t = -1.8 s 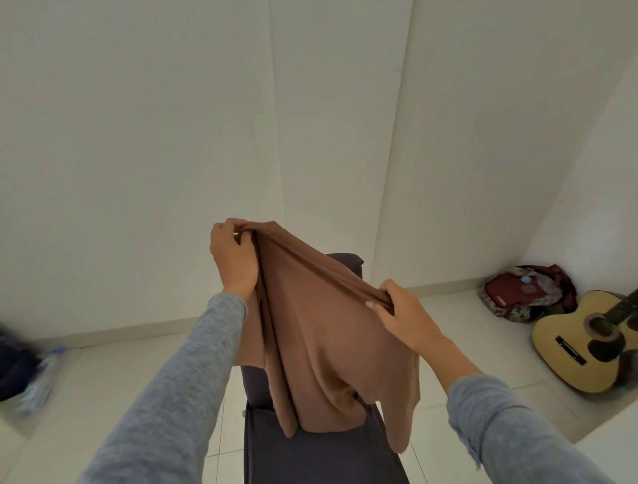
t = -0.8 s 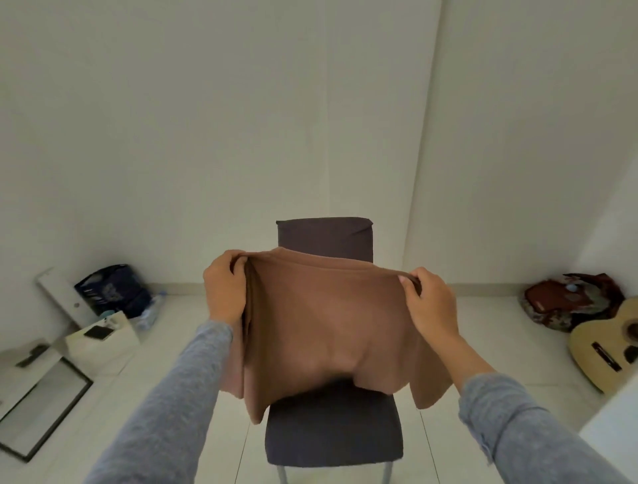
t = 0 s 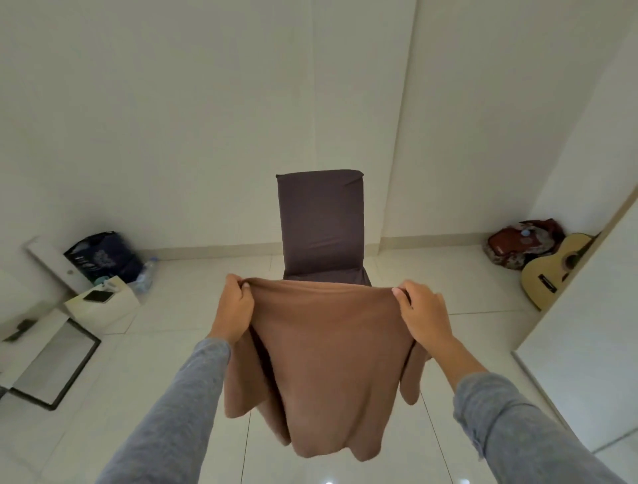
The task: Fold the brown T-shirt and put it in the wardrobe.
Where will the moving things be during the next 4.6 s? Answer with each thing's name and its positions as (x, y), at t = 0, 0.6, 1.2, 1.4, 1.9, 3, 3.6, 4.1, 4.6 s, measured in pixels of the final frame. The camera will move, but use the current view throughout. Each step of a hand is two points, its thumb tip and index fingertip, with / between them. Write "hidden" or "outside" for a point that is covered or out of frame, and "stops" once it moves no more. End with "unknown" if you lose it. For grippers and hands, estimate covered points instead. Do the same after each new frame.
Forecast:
brown T-shirt: (327, 359) (351, 356) (339, 295) (335, 288) (328, 292) (330, 310) (322, 310) (326, 308) (324, 316)
left hand: (246, 283)/(247, 286) (268, 323)/(278, 312) (278, 280)/(284, 278) (279, 268)/(284, 268) (281, 275)/(285, 275) (309, 300)/(312, 292) (305, 306)/(311, 296) (290, 300)/(303, 299) (278, 309)/(282, 308)
right hand: (398, 287)/(399, 299) (414, 293)/(411, 294) (396, 264)/(392, 265) (384, 254)/(380, 255) (366, 262)/(364, 264) (345, 301)/(348, 294) (338, 302)/(348, 301) (306, 329)/(320, 329) (287, 363)/(287, 372)

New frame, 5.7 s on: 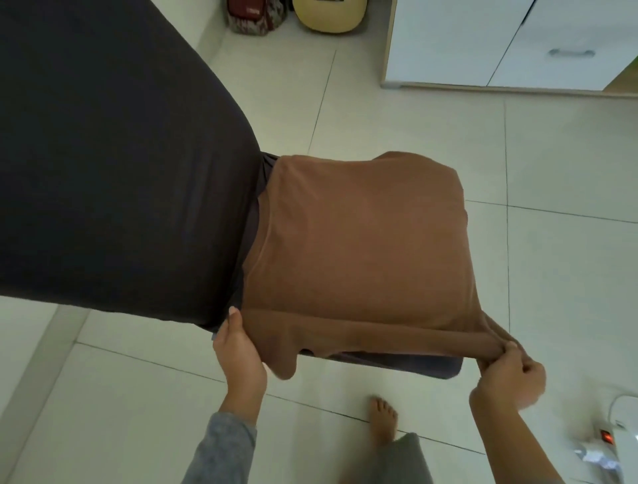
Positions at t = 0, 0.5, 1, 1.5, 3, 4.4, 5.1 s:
brown T-shirt: (361, 254) (369, 225) (363, 232) (359, 232) (359, 221) (360, 227) (358, 228)
left hand: (234, 304)/(249, 299) (268, 223)/(266, 217) (269, 279)/(268, 288) (247, 275)/(256, 283) (279, 228)/(277, 219) (316, 197)/(302, 178) (297, 194)/(295, 184)
right hand: (511, 349)/(506, 350) (474, 239)/(471, 232) (455, 302)/(446, 324) (458, 313)/(452, 323) (385, 252)/(385, 243) (335, 215)/(352, 188) (353, 197)/(360, 187)

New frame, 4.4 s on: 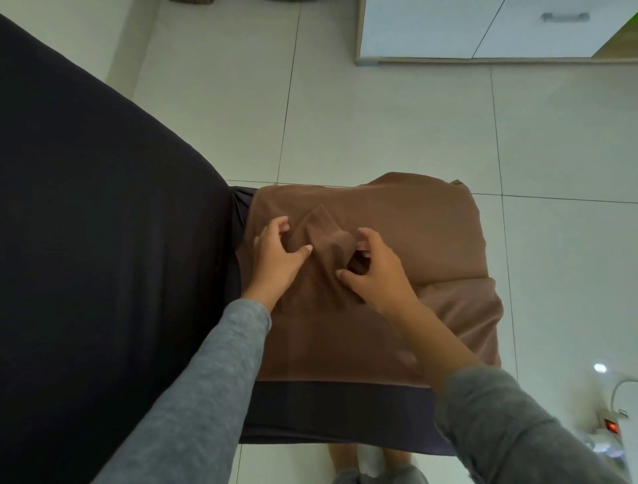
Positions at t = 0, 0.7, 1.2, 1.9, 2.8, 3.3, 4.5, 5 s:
brown T-shirt: (369, 281) (366, 283) (369, 282) (367, 276) (377, 257) (378, 248) (381, 274) (375, 291)
left hand: (309, 246)/(289, 219) (285, 243)/(281, 228) (254, 359)/(278, 350) (294, 289)/(294, 281) (374, 180)/(382, 183) (386, 184)/(385, 176) (312, 169)/(315, 164) (288, 269)/(296, 253)
right hand: (337, 272)/(354, 231) (356, 245)/(365, 232) (378, 366)/(355, 354) (444, 291)/(439, 278) (416, 174)/(414, 196) (412, 170)/(412, 171) (507, 245)/(509, 245) (526, 281)/(516, 271)

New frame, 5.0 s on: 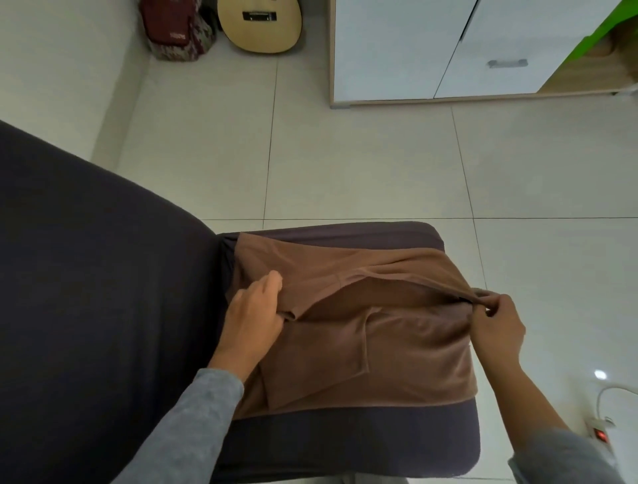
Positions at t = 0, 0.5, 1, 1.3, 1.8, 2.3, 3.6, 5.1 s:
brown T-shirt: (354, 324) (351, 333) (348, 329) (346, 330) (348, 333) (345, 331) (351, 327) (342, 333)
left hand: (274, 310)/(280, 295) (281, 379)/(285, 365) (261, 323)/(251, 324) (258, 314)/(255, 324) (243, 332)/(252, 344) (302, 274)/(301, 271) (325, 270)/(313, 250) (278, 335)/(268, 333)
right hand: (484, 306)/(475, 297) (465, 349)/(471, 331) (421, 335)/(415, 332) (408, 319)/(412, 323) (428, 326)/(428, 320) (441, 270)/(438, 258) (395, 279)/(397, 262) (318, 364)/(321, 368)

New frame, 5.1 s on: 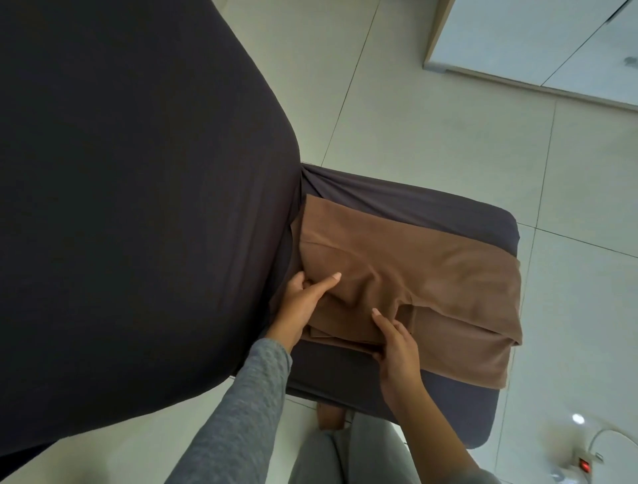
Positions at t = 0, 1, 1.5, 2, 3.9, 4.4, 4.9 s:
brown T-shirt: (401, 291) (401, 291) (411, 287) (408, 289) (502, 299) (433, 288) (368, 278)
left hand: (339, 274)/(325, 270) (299, 323)/(301, 329) (306, 289)/(301, 282) (363, 271)/(337, 256) outside unknown
right hand: (369, 312)/(369, 316) (382, 328)/(383, 333) (404, 293)/(394, 294) (422, 297)/(435, 271) unknown

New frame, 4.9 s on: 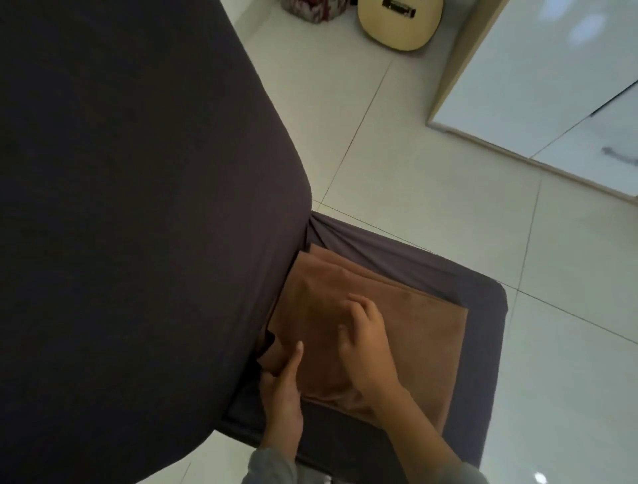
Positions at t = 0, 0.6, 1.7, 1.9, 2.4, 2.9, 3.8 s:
brown T-shirt: (364, 337) (357, 342) (367, 348) (366, 348) (360, 339) (363, 343) (403, 380)
left hand: (303, 340)/(288, 339) (269, 360)/(273, 354) (313, 334)/(279, 329) (300, 360)/(260, 366) (401, 357)/(366, 340) (389, 386)/(346, 376) (418, 356)/(393, 329)
right hand: (341, 325)/(336, 302) (321, 266)/(319, 261) (322, 297)/(303, 271) (343, 288)/(333, 254) (409, 331)/(398, 302) (446, 324)/(450, 300) (438, 312)/(433, 321)

